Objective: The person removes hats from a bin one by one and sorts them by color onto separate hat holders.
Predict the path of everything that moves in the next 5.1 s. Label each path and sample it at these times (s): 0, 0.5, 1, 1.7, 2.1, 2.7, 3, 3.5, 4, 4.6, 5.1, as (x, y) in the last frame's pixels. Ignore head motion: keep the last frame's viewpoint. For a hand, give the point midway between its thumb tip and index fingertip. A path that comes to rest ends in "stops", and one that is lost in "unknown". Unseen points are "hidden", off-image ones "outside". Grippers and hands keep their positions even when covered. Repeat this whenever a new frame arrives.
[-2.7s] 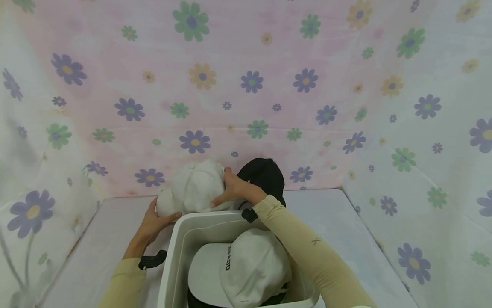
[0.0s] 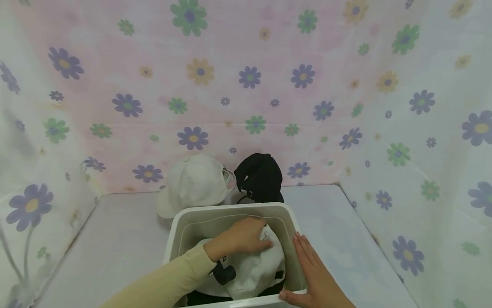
white cap with black lettering: (251, 266) (251, 267) (249, 269) (250, 267) (253, 252) (231, 196) (196, 169) (201, 181) (203, 171) (203, 185) (193, 180)
left hand: (263, 239) (264, 239) (266, 244) (264, 246) (263, 225) (221, 166) (189, 143) (207, 156) (203, 137) (208, 160) (158, 162)

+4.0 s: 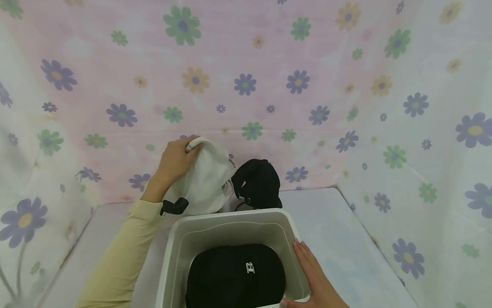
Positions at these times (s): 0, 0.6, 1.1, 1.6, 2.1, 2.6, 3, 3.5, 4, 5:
white cap with black lettering: (200, 178) (200, 192) (190, 188) (190, 188) (189, 188) (189, 188) (186, 189) (185, 187) (186, 175) (190, 187)
left hand: (199, 144) (204, 167) (154, 171) (136, 200) (142, 200) (145, 193) (146, 195) (142, 191) (141, 175) (149, 201)
right hand: (281, 265) (281, 265) (283, 265) (282, 264) (270, 272) (217, 163) (208, 170) (216, 176) (213, 166) (204, 174)

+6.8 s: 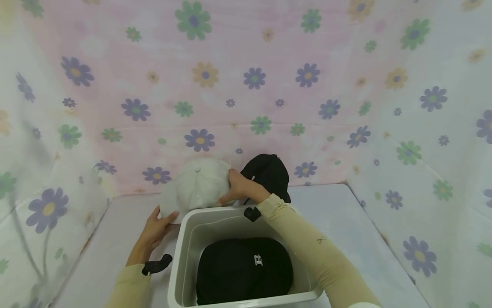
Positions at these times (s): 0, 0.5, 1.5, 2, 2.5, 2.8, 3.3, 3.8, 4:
left hand: (169, 208) (167, 215) (200, 234) (204, 240) (200, 237) (199, 238) unknown
right hand: (215, 189) (220, 185) (224, 250) (218, 273) (217, 276) (219, 271) (231, 272) (243, 262) (234, 265)

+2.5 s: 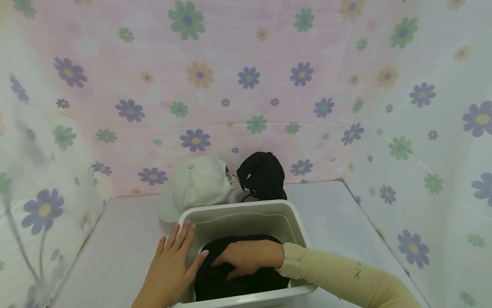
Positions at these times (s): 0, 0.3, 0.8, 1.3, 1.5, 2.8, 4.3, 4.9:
black cap with white letter logo: (241, 271) (242, 272) (241, 271) (243, 270) (243, 270) (242, 272) (246, 252) (272, 183)
right hand: (215, 275) (216, 269) (228, 271) (240, 261) (231, 263) (210, 268) (247, 229) (286, 158)

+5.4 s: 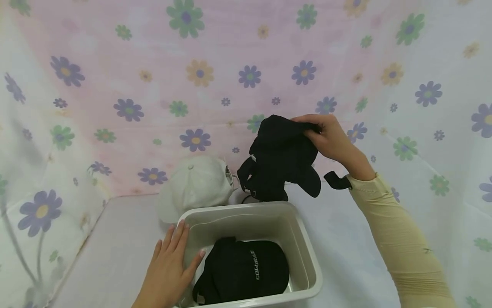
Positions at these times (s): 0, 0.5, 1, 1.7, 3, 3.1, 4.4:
black cap with white letter logo: (285, 152) (272, 168) (267, 171) (265, 180) stops
right hand: (292, 125) (273, 145) (263, 148) (248, 164) (269, 159) (274, 161) (295, 191)

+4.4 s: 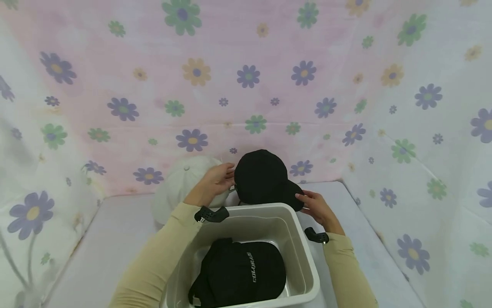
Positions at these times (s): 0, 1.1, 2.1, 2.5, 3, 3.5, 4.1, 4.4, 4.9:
left hand: (231, 164) (235, 163) (240, 164) (242, 165) (233, 166) (234, 163) (206, 186) (190, 207) (188, 257)
right hand: (292, 192) (287, 188) (298, 179) (298, 181) (301, 184) (296, 200) (273, 245) (261, 268) (251, 277)

